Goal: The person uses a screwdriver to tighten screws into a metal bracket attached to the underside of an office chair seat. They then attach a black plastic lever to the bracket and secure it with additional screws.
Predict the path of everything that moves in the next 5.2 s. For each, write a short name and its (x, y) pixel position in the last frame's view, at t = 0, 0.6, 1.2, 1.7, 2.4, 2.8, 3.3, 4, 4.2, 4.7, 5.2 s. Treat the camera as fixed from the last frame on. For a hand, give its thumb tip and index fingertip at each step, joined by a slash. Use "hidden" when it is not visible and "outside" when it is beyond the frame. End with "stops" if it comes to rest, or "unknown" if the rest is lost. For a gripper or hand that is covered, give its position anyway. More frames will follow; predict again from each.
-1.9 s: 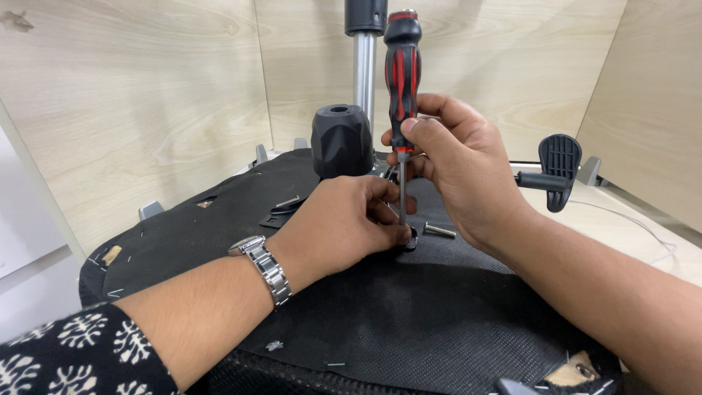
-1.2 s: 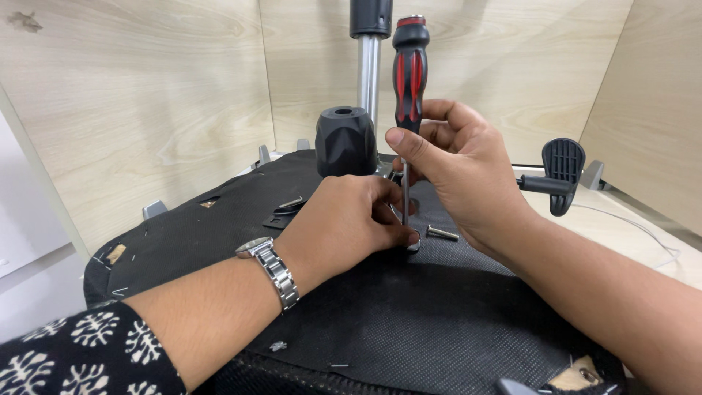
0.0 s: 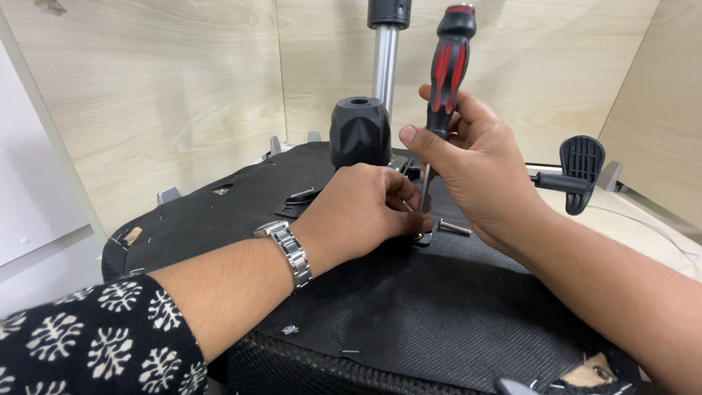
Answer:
red and black screwdriver: (440, 113) (434, 112) (425, 110) (427, 108) (408, 111) (434, 110) (442, 110) (424, 110) (426, 110) (415, 112) (413, 111)
left hand: (426, 228)/(411, 221) (422, 211)/(428, 206) (433, 220)/(410, 215) (418, 212)/(429, 210) (431, 220)/(403, 224) (421, 208)/(429, 206) (435, 219)/(414, 222) (421, 209)/(430, 208) (422, 214)/(420, 212) (429, 217)/(404, 219) (426, 206)/(428, 212)
right hand: (406, 132)/(421, 96) (438, 120)/(413, 96) (410, 126)/(419, 96) (430, 127)/(404, 109) (412, 134)/(402, 114) (455, 123)/(411, 112) (410, 129)/(406, 106) (442, 111)/(410, 109) (428, 116)/(401, 105) (408, 134)/(419, 103) (432, 131)/(396, 112)

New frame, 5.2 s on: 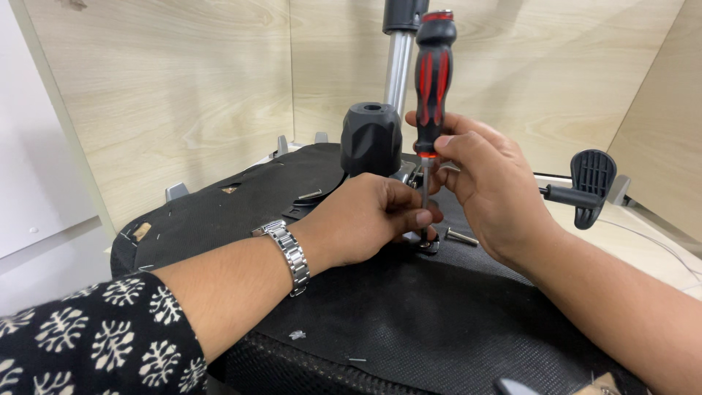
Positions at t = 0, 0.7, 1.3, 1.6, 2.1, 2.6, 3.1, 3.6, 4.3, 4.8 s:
red and black screwdriver: (429, 120) (409, 123) (430, 119) (442, 117) (439, 119) (458, 118) (433, 118) (438, 118) stops
left hand: (437, 215)/(438, 221) (438, 220)/(414, 227) (427, 220)/(422, 220) (440, 226)/(422, 223) (428, 216)/(424, 214) (436, 223)/(423, 224) (433, 217)/(418, 218) (425, 221)/(422, 218) (433, 216)/(418, 219) (429, 218)/(431, 215)
right hand: (447, 140)/(411, 120) (420, 146)/(416, 128) (456, 142)/(417, 116) (413, 146)/(412, 130) (446, 132)/(418, 117) (417, 134)/(416, 119) (430, 128)/(420, 116) (432, 127)/(418, 111) (436, 134)/(420, 110) (429, 134)/(415, 103)

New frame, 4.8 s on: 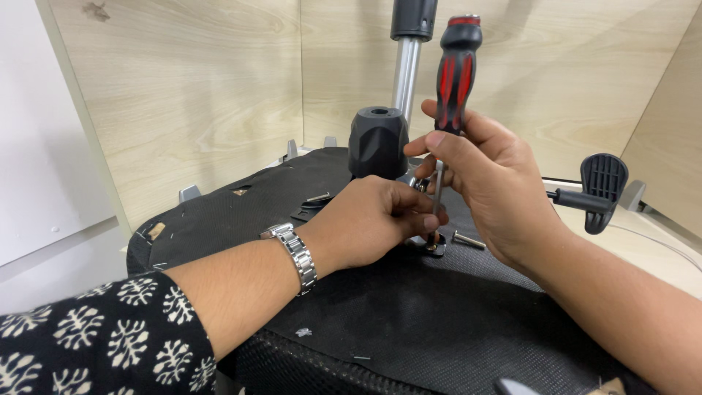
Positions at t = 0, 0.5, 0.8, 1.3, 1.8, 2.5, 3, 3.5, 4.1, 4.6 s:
red and black screwdriver: (449, 123) (438, 126) (442, 124) (453, 122) (434, 124) (468, 125) (472, 126) (489, 122) (458, 160) (448, 194)
left hand: (437, 222)/(439, 219) (445, 223)/(426, 228) (437, 215)/(434, 213) (441, 225)/(434, 220) (438, 224)/(420, 221) (445, 232)/(428, 229) (428, 237)/(438, 223) (430, 242)/(431, 229) (428, 242)/(423, 242) (420, 243)/(418, 236)
right hand: (437, 138)/(423, 108) (431, 142)/(444, 101) (453, 141)/(429, 107) (428, 139)/(421, 116) (446, 141)/(439, 108) (427, 140)/(431, 118) (438, 131)/(449, 98) (455, 115)/(468, 90) (433, 147)/(437, 160) (420, 183)/(422, 191)

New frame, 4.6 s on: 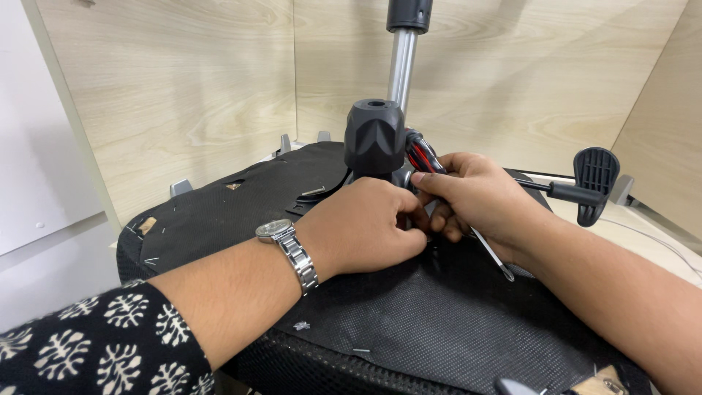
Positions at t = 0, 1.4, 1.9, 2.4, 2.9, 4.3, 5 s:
red and black screwdriver: (443, 189) (446, 199) (445, 204) (439, 202) stops
left hand: (415, 238)/(413, 231) (430, 248)/(422, 241) (435, 235)/(406, 232) (420, 239)/(421, 237) (429, 240)/(426, 232) (425, 236)/(430, 234) (434, 229)/(433, 229)
right hand: (415, 177)/(417, 186) (422, 197)/(431, 178) (421, 191)/(418, 168) stops

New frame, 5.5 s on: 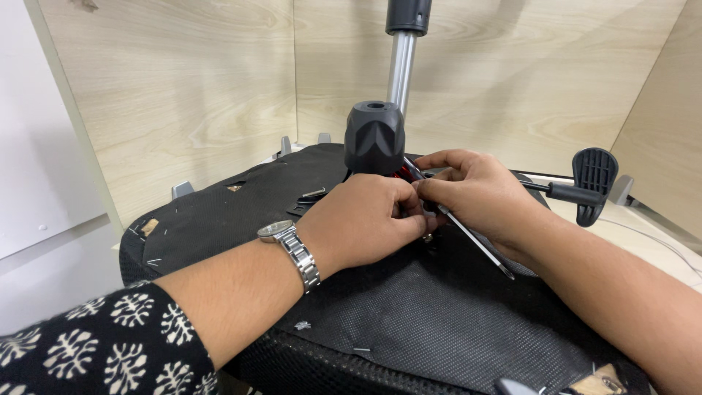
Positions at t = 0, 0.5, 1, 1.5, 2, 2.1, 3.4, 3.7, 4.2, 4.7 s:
red and black screwdriver: (437, 203) (435, 203) (436, 204) (436, 206) (441, 207) (440, 207) (457, 187) (471, 183) (482, 201) (479, 218)
black office chair seat with mechanism: (394, 256) (394, 256) (394, 256) (394, 256) (394, 256) (394, 256) (394, 256) (384, 259) (377, 249) (368, 229)
metal screw: (428, 236) (427, 238) (382, 213) (342, 191) (306, 171) (310, 172) hidden hidden hidden hidden
left hand: (432, 225)/(407, 229) (438, 231)/(405, 239) (429, 217)/(405, 228) (413, 225)/(399, 223) (306, 165)/(292, 172) (307, 166)/(296, 171) (420, 268)/(346, 203) (439, 290)/(361, 227) (405, 287)/(350, 221) (364, 279)/(334, 212)
right hand: (422, 188)/(415, 171) (418, 184)/(415, 171) (419, 187)/(414, 169) (414, 187)/(414, 171) (413, 189)/(417, 175) (414, 189)/(416, 174) (449, 162)/(438, 153) (438, 163)/(443, 148) (452, 176)/(440, 172) (442, 185)/(443, 199)

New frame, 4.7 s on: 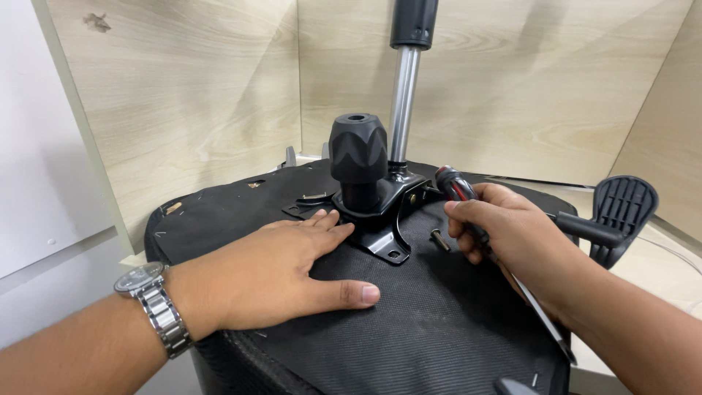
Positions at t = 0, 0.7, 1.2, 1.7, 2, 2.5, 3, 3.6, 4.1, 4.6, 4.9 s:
red and black screwdriver: (485, 236) (467, 208) (503, 205) (498, 208) (497, 213) (569, 157) (552, 215) (565, 226) (518, 230) (531, 220) (556, 236)
black office chair seat with mechanism: (371, 247) (359, 247) (364, 246) (363, 238) (370, 238) (393, 235) (396, 230) (395, 238) (392, 242) (387, 244) (402, 248)
left hand: (365, 298)/(338, 227) (363, 302)/(324, 253) outside/(465, 300) outside/(435, 306) (338, 361)/(393, 291) (481, 213)/(478, 244) (466, 214)/(504, 242) (433, 237)/(442, 252) (402, 235)/(391, 254) (378, 205)/(383, 236) (383, 207)/(386, 238)
right hand: (447, 202)/(448, 215) (433, 167)/(433, 179) (460, 184)/(469, 164) (481, 166)/(476, 172) (482, 159)/(474, 179) (560, 123)/(526, 129) (544, 185)/(531, 199) (562, 206)/(551, 217) (513, 201)/(507, 216) (521, 188)/(512, 199) (550, 204)/(545, 213)

